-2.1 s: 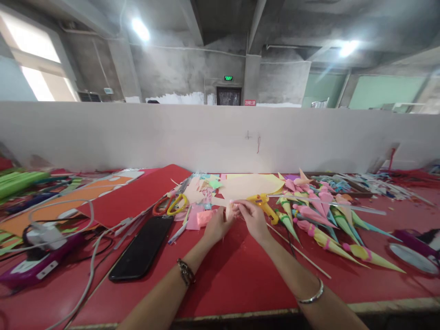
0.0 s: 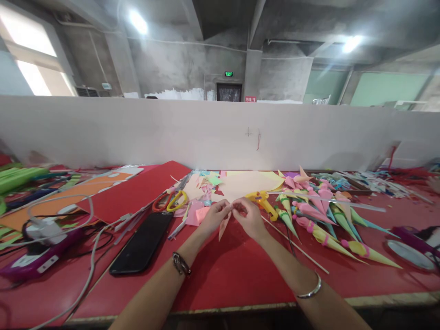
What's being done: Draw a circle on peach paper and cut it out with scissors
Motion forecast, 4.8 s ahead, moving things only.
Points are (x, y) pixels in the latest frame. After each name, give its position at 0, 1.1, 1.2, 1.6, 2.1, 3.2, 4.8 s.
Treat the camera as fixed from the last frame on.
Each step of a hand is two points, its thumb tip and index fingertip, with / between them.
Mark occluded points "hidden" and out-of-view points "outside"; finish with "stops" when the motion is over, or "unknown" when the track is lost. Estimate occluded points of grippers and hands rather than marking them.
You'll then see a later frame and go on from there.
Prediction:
left hand: (234, 205)/(230, 213) (232, 204)/(229, 211) (230, 203)/(228, 209) (221, 196)/(218, 208) (226, 202)/(226, 206) (220, 195)/(217, 206) (226, 201)/(227, 205)
right hand: (234, 209)/(231, 208) (235, 207)/(233, 209) (235, 206)/(233, 209) (236, 203)/(235, 208) (236, 204)/(233, 204) (235, 228)/(231, 233) (309, 208)/(301, 207)

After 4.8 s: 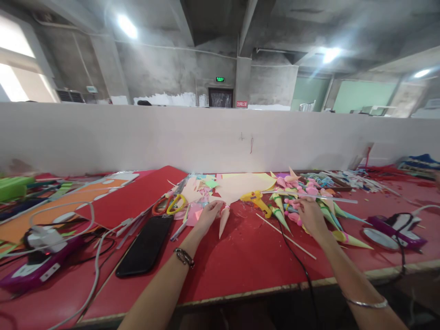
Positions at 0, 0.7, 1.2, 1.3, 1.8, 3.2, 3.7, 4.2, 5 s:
left hand: (224, 202)/(225, 205) (226, 203)/(227, 208) (226, 205)/(219, 216) (226, 205)/(221, 216) (231, 213)/(224, 204) (229, 208)/(228, 206) (230, 207)/(230, 210) (230, 208)/(229, 212) (230, 211)/(228, 212)
right hand: (299, 204)/(292, 204) (284, 221)/(280, 227) (226, 205)/(222, 206) (226, 206)/(223, 207) (231, 202)/(227, 202) (232, 200)/(228, 197) (227, 205)/(224, 205) stops

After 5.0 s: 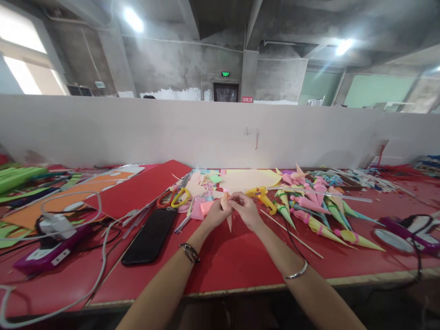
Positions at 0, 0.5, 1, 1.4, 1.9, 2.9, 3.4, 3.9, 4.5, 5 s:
peach paper cone with pink top: (227, 208) (227, 206) (232, 204) (229, 218) (233, 218) (236, 208) (236, 197) stops
left hand: (234, 206)/(232, 207) (233, 202)/(232, 199) (229, 206)/(232, 198) (219, 194)/(221, 189) (225, 199)/(227, 201) (224, 199)/(224, 202) (220, 200)/(218, 199) unknown
right hand: (231, 201)/(229, 200) (232, 199)/(229, 194) (232, 199)/(231, 196) (227, 210)/(229, 204) (232, 208)/(234, 204) (228, 209)/(232, 198) (225, 207)/(221, 203) (219, 212)/(214, 204) (218, 212)/(215, 209) (257, 221)/(257, 226)

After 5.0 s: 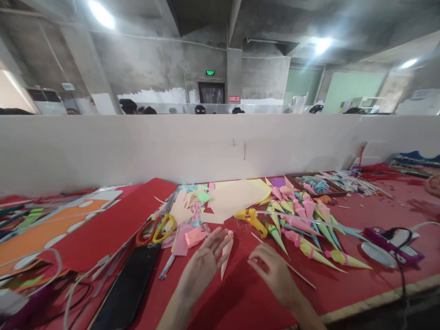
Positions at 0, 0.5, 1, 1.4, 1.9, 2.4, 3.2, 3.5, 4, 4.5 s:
peach paper cone with pink top: (227, 252) (227, 252) (227, 252) (227, 252) (227, 252) (227, 252) (227, 252) (227, 252) (227, 252) (217, 237)
small clear bag of pink pieces: (195, 237) (195, 237) (195, 237) (195, 237) (202, 241) (204, 245) (207, 247) (206, 243) (194, 243) (194, 243)
left hand: (209, 246)/(219, 230) (196, 252)/(198, 243) (189, 233)/(191, 229) (205, 239)/(197, 223) (207, 245)/(204, 230) (214, 249)/(211, 229) (216, 253)/(216, 234) (212, 249)/(210, 230) (225, 242)/(226, 233) (228, 242)/(229, 234)
right hand: (250, 257)/(249, 263) (301, 222)/(300, 225) (301, 215)/(296, 216) (314, 229)/(311, 225) (239, 255)/(231, 256) (217, 242)/(210, 241) (215, 252)/(211, 255) (224, 233)/(222, 235) (229, 227)/(227, 221) (229, 227)/(228, 224)

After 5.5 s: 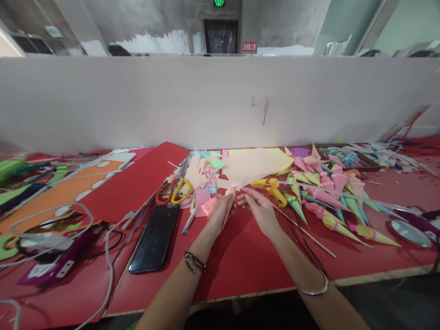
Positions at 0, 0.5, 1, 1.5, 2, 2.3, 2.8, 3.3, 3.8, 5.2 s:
peach paper cone with pink top: (229, 200) (230, 200) (230, 202) (233, 206) (237, 211) (236, 212) (235, 213) (236, 214) (238, 211) (207, 205)
small clear bag of pink pieces: (210, 206) (210, 206) (210, 206) (210, 206) (210, 206) (210, 206) (210, 206) (210, 206) (210, 206) (219, 206)
right hand: (246, 196)/(241, 190) (245, 198)/(241, 198) (245, 198)/(243, 195) (243, 199)/(242, 196) (242, 203)/(239, 201) (241, 203)/(236, 202) (240, 204)/(234, 203) (240, 204)/(238, 204) (240, 203)/(239, 202) (226, 198)/(221, 204)

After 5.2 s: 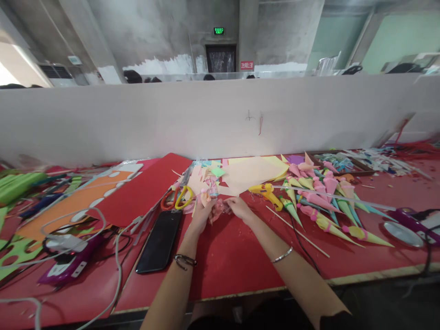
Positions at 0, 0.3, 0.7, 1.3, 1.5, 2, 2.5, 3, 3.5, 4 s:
peach paper cone with pink top: (206, 202) (206, 203) (210, 205) (216, 204) (216, 205) (215, 206) (216, 205) (215, 204) (216, 205) (219, 207)
small clear bag of pink pieces: (219, 210) (219, 211) (221, 214) (226, 215) (226, 215) (226, 214) (228, 217) (226, 217) (229, 217) (232, 215)
left hand: (217, 200)/(217, 198) (217, 200)/(217, 200) (220, 201)/(221, 202) (226, 204)/(224, 209) (225, 204)/(223, 209) (227, 204)/(225, 205) (228, 204)/(223, 206) (227, 201)/(223, 208) (227, 201)/(225, 208) (229, 206)/(227, 208)
right hand: (226, 203)/(222, 209) (226, 207)/(225, 210) (228, 216)/(225, 218) (232, 216)/(225, 219) (231, 209)/(229, 212) (231, 200)/(231, 201) (228, 203)/(226, 203) (227, 206)/(222, 203) (229, 203)/(227, 205) (233, 200)/(232, 200)

